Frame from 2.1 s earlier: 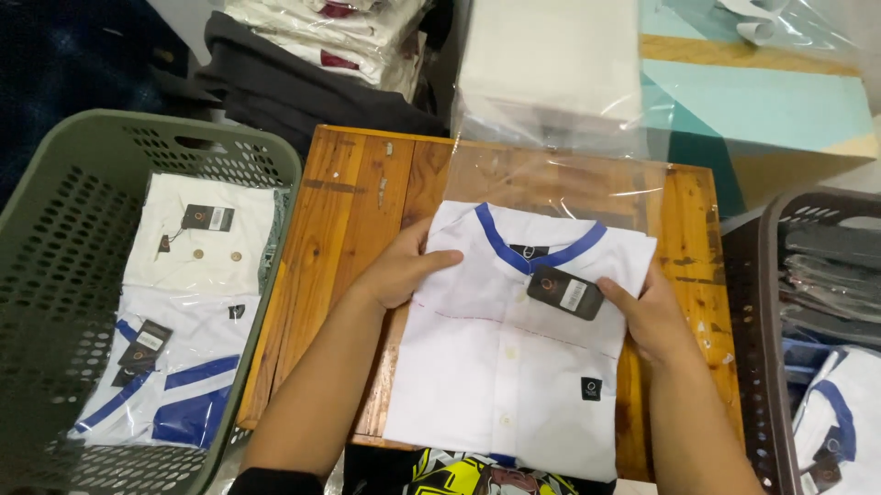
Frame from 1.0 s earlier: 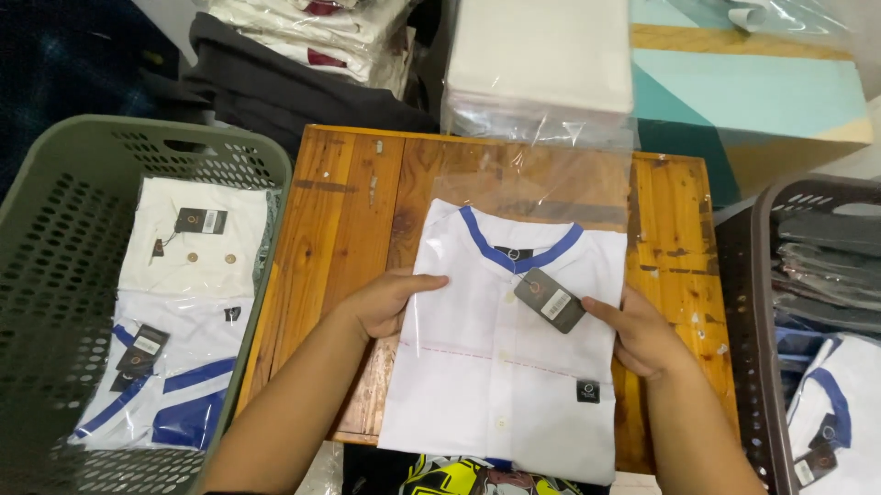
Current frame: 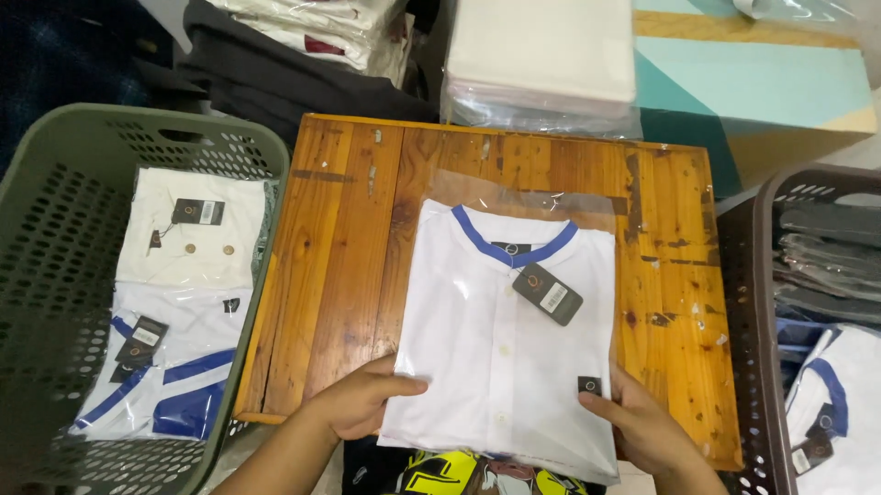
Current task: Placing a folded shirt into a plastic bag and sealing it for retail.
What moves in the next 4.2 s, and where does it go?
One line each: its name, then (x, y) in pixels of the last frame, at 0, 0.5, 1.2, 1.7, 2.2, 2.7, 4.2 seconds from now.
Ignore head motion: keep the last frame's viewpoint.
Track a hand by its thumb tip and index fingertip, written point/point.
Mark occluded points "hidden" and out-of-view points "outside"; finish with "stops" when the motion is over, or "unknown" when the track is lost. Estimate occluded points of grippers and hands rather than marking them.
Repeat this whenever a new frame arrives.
folded white shirt with blue collar: (505, 334) (505, 345) (502, 284) (503, 266) (504, 248) (504, 245) (502, 232)
clear plastic bag: (507, 319) (505, 345) (502, 301) (502, 282) (504, 259) (504, 257) (500, 246)
left hand: (424, 387)/(441, 365) (415, 418)/(435, 402) (425, 411)/(380, 284) (435, 369)/(434, 298) (450, 332)/(444, 296) (464, 357)/(478, 334) (506, 429)/(491, 368)
right hand: (582, 390)/(572, 359) (574, 437)/(564, 401) (587, 356)/(606, 306) (541, 410)/(576, 326) (568, 352)/(587, 310) (603, 380)/(607, 399) (496, 324)/(498, 288)

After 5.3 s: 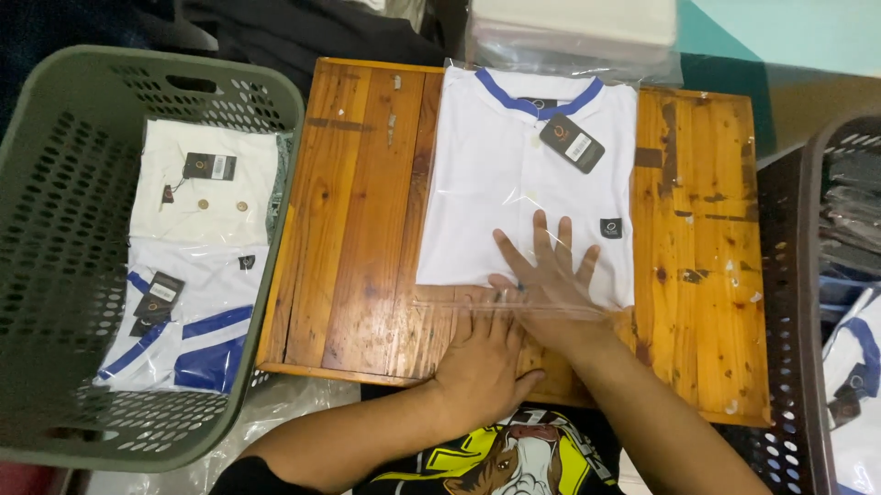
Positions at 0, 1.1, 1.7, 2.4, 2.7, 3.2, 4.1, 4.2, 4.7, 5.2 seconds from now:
folded white shirt with blue collar: (530, 184) (534, 191) (535, 190) (536, 196) (541, 196) (549, 196) (548, 197) (546, 196) (549, 196) (540, 198)
clear plastic bag: (529, 198) (534, 204) (535, 205) (534, 212) (540, 210) (549, 210) (548, 211) (545, 211) (548, 212) (538, 215)
left hand: (547, 375)/(525, 307) (500, 343)/(503, 295) (434, 261)/(420, 233) (456, 189)/(437, 187) (455, 185)/(453, 179) (460, 187)/(435, 161) (523, 215)/(502, 162) (521, 217)/(503, 165) (466, 186)/(440, 155) (448, 197)/(449, 162)
right hand: (493, 276)/(497, 230) (505, 284)/(567, 236) (520, 370)/(558, 298) (615, 203)/(641, 199) (624, 196)/(629, 190) (642, 194)/(659, 180) (578, 194)/(605, 153) (572, 196)/(601, 154) (566, 250)/(589, 184) (486, 347)/(514, 256)

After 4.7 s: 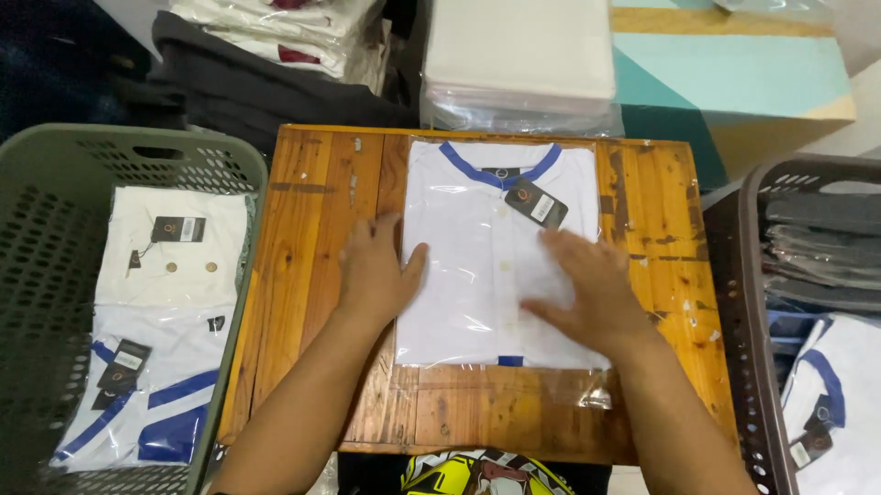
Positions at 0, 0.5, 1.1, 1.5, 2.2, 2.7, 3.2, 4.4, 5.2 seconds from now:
folded white shirt with blue collar: (502, 252) (494, 255) (463, 233) (522, 241) (472, 281) (482, 280) (506, 290) (494, 335) (488, 331)
clear plastic bag: (502, 267) (493, 270) (469, 252) (538, 244) (487, 281) (498, 278) (514, 282) (494, 324) (488, 320)
left hand: (422, 247)/(397, 216) (404, 259)/(405, 224) (364, 225)/(357, 195) (370, 251)/(365, 203) (389, 269)/(377, 242) (384, 263)/(348, 214) (410, 270)/(393, 231) (469, 216)/(468, 211) (485, 193)/(505, 197)
right hand: (522, 304)/(540, 238) (454, 403)/(474, 311) (494, 342)/(515, 287) (636, 283)/(648, 235) (572, 262)/(594, 252) (603, 259)/(604, 259) (593, 195)/(594, 195) (548, 232)/(554, 222) (499, 222)/(499, 200)

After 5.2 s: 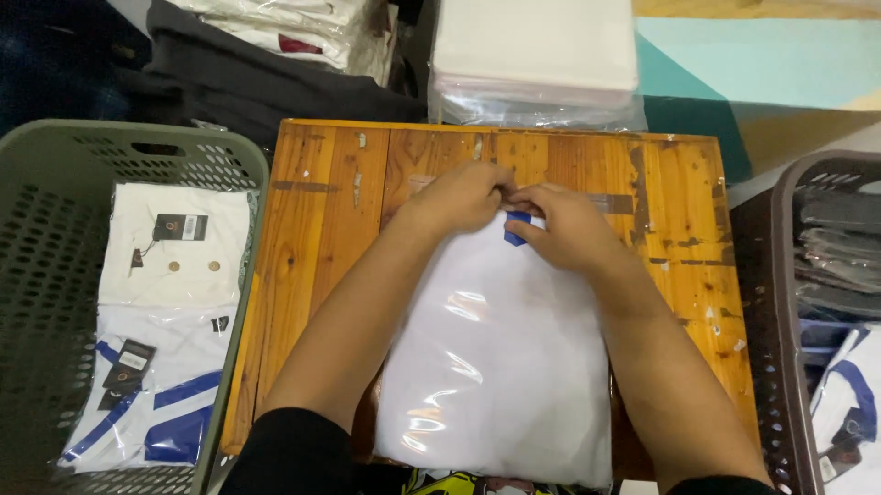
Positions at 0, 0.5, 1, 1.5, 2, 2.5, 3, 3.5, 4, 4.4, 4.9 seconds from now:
folded white shirt with blue collar: (498, 338) (501, 338) (501, 340) (490, 335) (479, 337) (458, 337) (452, 335) (450, 333) (450, 333) (466, 336) (464, 336)
clear plastic bag: (498, 327) (501, 327) (501, 328) (489, 324) (479, 326) (458, 325) (453, 324) (451, 322) (451, 322) (467, 325) (465, 325)
thin clear adhesive liner strip: hidden hidden hidden hidden hidden hidden hidden hidden (471, 150) (464, 159) (456, 170)
left hand: (496, 193)/(517, 197) (482, 210)/(508, 179) (485, 200)/(511, 170) (415, 188)/(406, 189) (414, 190)/(414, 172) (409, 192)/(418, 166) (407, 193)/(420, 161) (408, 193)/(420, 158) (406, 187)/(407, 160) stops
right hand: (510, 224)/(510, 200) (509, 220)/(503, 210) (526, 212)/(524, 198) (525, 222)/(524, 208) (446, 190)/(439, 188) (418, 193)/(414, 177) (417, 184)/(415, 180) (425, 174)/(423, 174) (522, 126)/(516, 128) (453, 183)/(465, 163) (489, 169)/(494, 166)

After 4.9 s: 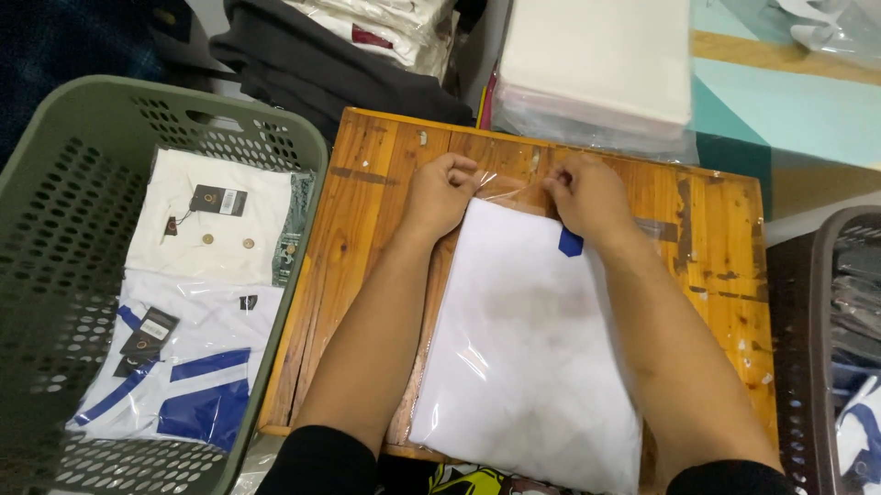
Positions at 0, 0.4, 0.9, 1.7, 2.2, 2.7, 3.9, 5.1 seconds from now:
folded white shirt with blue collar: (537, 341) (548, 340) (564, 340) (579, 339) (582, 333) (585, 344) (557, 340) (562, 328)
clear plastic bag: (538, 330) (550, 329) (566, 329) (581, 328) (584, 323) (587, 334) (558, 332) (563, 320)
thin clear adhesive liner strip: (516, 179) (627, 198) (708, 212) hidden hidden (825, 187) hidden hidden
left hand: (473, 184)/(477, 168) (476, 178)/(476, 169) (479, 181)/(480, 162) (695, 365)/(697, 355) (696, 478)/outside (559, 211)/(578, 168) (475, 190)/(477, 192) (475, 191)/(471, 181)
right hand: (549, 182)/(554, 180) (717, 198)/(709, 194) (773, 224)/(777, 220) (635, 235)/(612, 219) (669, 225)/(650, 208) (732, 221)/(760, 180) (673, 237)/(671, 236) (642, 230)/(653, 211)

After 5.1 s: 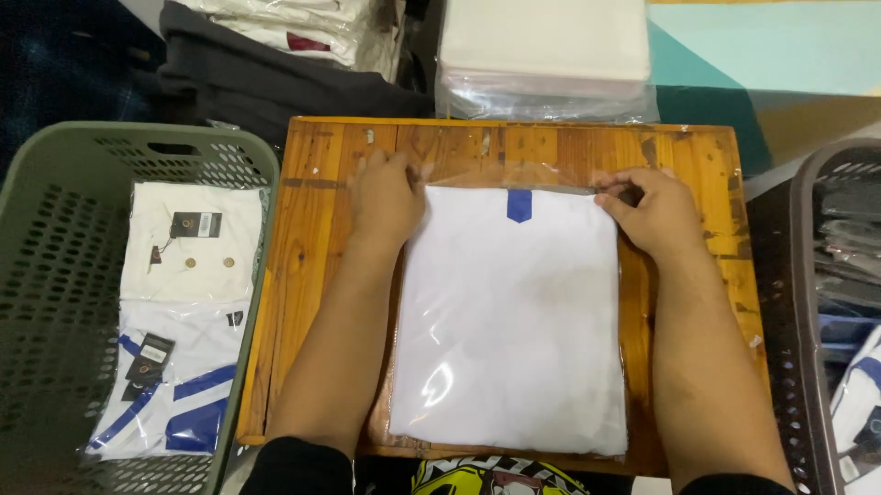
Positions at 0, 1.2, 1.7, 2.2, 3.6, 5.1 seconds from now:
folded white shirt with blue collar: (511, 313) (503, 293) (514, 313) stops
clear plastic bag: (511, 305) (503, 284) (514, 305) stops
right hand: (599, 200)/(609, 179) (595, 202)/(591, 178) (588, 193)/(597, 176) (535, 184)/(537, 180) (533, 198)/(533, 196) (537, 200)/(540, 205)

